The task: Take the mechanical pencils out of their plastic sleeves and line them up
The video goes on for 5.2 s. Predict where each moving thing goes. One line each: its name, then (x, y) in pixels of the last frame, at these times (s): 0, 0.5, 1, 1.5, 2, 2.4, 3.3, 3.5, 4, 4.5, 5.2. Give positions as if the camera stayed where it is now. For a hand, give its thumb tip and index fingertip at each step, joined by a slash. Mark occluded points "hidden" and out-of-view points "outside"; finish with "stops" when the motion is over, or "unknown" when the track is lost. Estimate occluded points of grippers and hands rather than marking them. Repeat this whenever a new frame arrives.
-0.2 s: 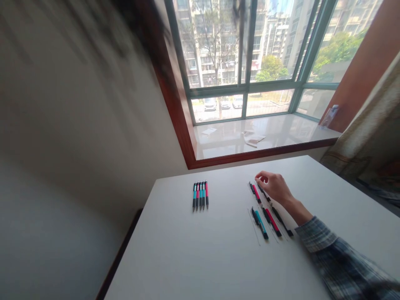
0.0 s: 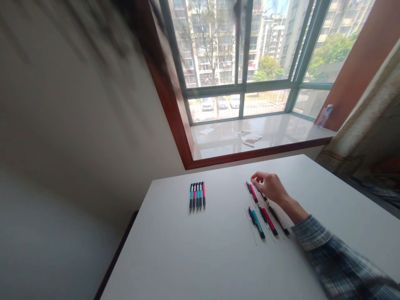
black pencil grip: (252, 217) (252, 217) (252, 217) (252, 217) (252, 217) (253, 213) (233, 198) stops
silver cone tip: hidden hidden hidden hidden hidden (250, 189) (239, 191) (238, 193) (239, 193) stops
right hand: (253, 179)/(253, 181) (252, 180)/(251, 181) (250, 186)/(249, 188) (250, 193)/(250, 195) (251, 200)/(251, 202) (251, 189)/(251, 192) (241, 191)/(239, 190) (241, 193)/(238, 192) (241, 194)/(238, 193) (241, 194)/(240, 195) (241, 197)/(240, 197)

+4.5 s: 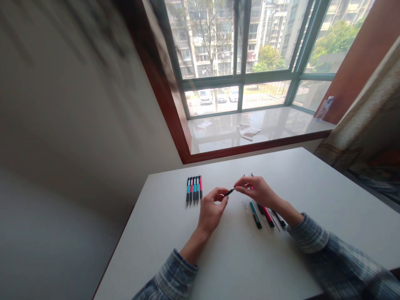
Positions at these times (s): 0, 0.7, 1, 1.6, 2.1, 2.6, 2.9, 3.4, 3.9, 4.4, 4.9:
teal pencil barrel: (256, 215) (256, 215) (256, 215) (256, 215) (256, 215) (256, 217) (242, 201) (230, 202) (225, 194) stops
silver cone tip: (234, 188) (234, 191) (235, 192) (237, 194) (228, 187) (223, 185) (224, 187) hidden hidden hidden hidden
right hand: (236, 189)/(235, 190) (235, 192)/(235, 192) (235, 191)/(237, 194) (234, 189)/(246, 199) (243, 199)/(239, 186) (265, 235)/(243, 201) (249, 216)/(233, 185) (236, 210)/(220, 186) (251, 212)/(248, 214) (251, 215)/(249, 216) (247, 201)/(242, 197)

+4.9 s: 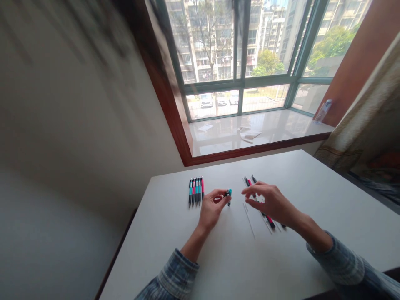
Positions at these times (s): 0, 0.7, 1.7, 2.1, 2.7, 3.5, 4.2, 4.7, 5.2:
teal pencil barrel: (229, 197) (227, 196) (214, 186) (182, 177) (200, 184) (225, 194) (219, 191) (218, 193) (222, 194)
black pencil grip: (225, 194) (224, 193) (209, 183) (178, 175) (196, 179) (222, 191) (216, 187) (215, 189) (219, 192)
thin refill tube: (251, 225) (251, 225) (251, 225) (251, 225) (251, 225) (251, 225) (251, 225) (247, 198) (244, 175)
left hand: (232, 196)/(231, 193) (230, 194)/(230, 191) (214, 185)/(212, 181) (185, 176)/(182, 173) (202, 181)/(200, 178) (229, 194)/(227, 189) (223, 190)/(221, 186) (221, 191)/(219, 187) (224, 192)/(223, 190)
right hand: (248, 201)/(243, 198) (230, 187)/(229, 187) (224, 169)/(221, 171) (206, 182)/(206, 181) (218, 189)/(216, 191) (228, 185)/(227, 184) (247, 215)/(243, 221) (241, 226)/(240, 235) (238, 170)/(235, 167)

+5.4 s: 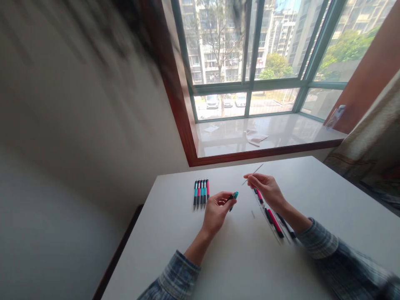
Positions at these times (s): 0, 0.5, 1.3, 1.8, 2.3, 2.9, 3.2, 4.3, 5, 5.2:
black pencil grip: (231, 197) (234, 200) (227, 195) (230, 199) (232, 201) (233, 201) (234, 201) (251, 182) (244, 191) (243, 191)
thin refill tube: (252, 174) (246, 181) (234, 185) (241, 189) (244, 191) (244, 192) (244, 193) (244, 193) hidden hidden
silver cone tip: hidden hidden hidden hidden hidden hidden hidden (255, 177) (247, 185) (247, 185)
right hand: (249, 178)/(244, 179) (243, 186)/(241, 189) (251, 215)/(251, 216) (250, 186)/(246, 185) (252, 185)/(251, 184) (247, 191)/(246, 190) (243, 197)/(241, 192) (255, 180)/(254, 176) (247, 190)/(246, 186) (247, 190)/(245, 186)

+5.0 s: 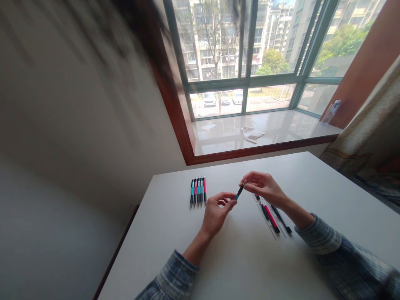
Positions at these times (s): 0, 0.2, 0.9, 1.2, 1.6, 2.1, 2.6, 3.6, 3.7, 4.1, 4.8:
teal pencil barrel: (235, 199) (235, 199) (236, 197) (236, 197) (236, 196) (237, 196) (237, 196) (219, 181) (222, 183) (213, 188) (206, 189)
black pencil grip: (241, 189) (240, 189) (241, 191) (242, 190) (242, 189) (243, 190) (244, 189) (229, 189) (231, 189) (216, 198) (207, 199)
left hand: (237, 200)/(238, 197) (237, 200)/(238, 197) (237, 200)/(237, 197) (237, 199)/(238, 198) (237, 200)/(238, 198) (238, 200)/(239, 198) (237, 199)/(240, 195) (202, 185)/(205, 179) (195, 185)/(200, 180) (191, 187)/(196, 182) (192, 188)/(198, 183)
right hand: (244, 187)/(243, 184) (244, 188)/(242, 184) (242, 190)/(242, 188) (241, 194)/(240, 189) (241, 194)/(240, 190) (242, 196)/(241, 192) (243, 195)/(238, 188) (233, 193)/(229, 192) (233, 191)/(231, 191) (216, 201)/(214, 193) (208, 205)/(204, 197)

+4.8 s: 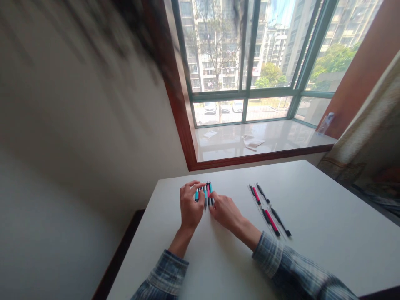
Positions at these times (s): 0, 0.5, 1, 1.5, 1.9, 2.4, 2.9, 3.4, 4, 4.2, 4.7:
black pencil grip: (252, 190) (252, 190) (252, 190) (252, 190) (252, 185) (248, 177) (234, 188) (236, 188) (235, 187) (239, 187) (258, 209)
silver cone tip: (249, 184) (250, 183) (251, 182) (258, 172) (259, 171) (255, 173) (251, 176) (247, 179) (245, 183) (252, 184) hidden
left hand: (201, 190)/(206, 185) (212, 195)/(218, 193) (231, 200)/(235, 199) (253, 187)/(252, 179) (256, 190)/(256, 180) (250, 173)/(250, 171) (239, 187)/(240, 182) (243, 187)/(240, 184) (244, 186)/(241, 183) (250, 187)/(246, 184) (281, 217)/(272, 205)
right hand: (214, 206)/(210, 200) (247, 181)/(243, 180) (251, 181)/(250, 182) (259, 173)/(258, 174) (259, 171)/(258, 173) (259, 170)/(258, 172) (264, 151)/(262, 154) (248, 181)/(246, 179) (246, 183)/(244, 184) (251, 183)/(251, 186) (283, 211)/(279, 211)

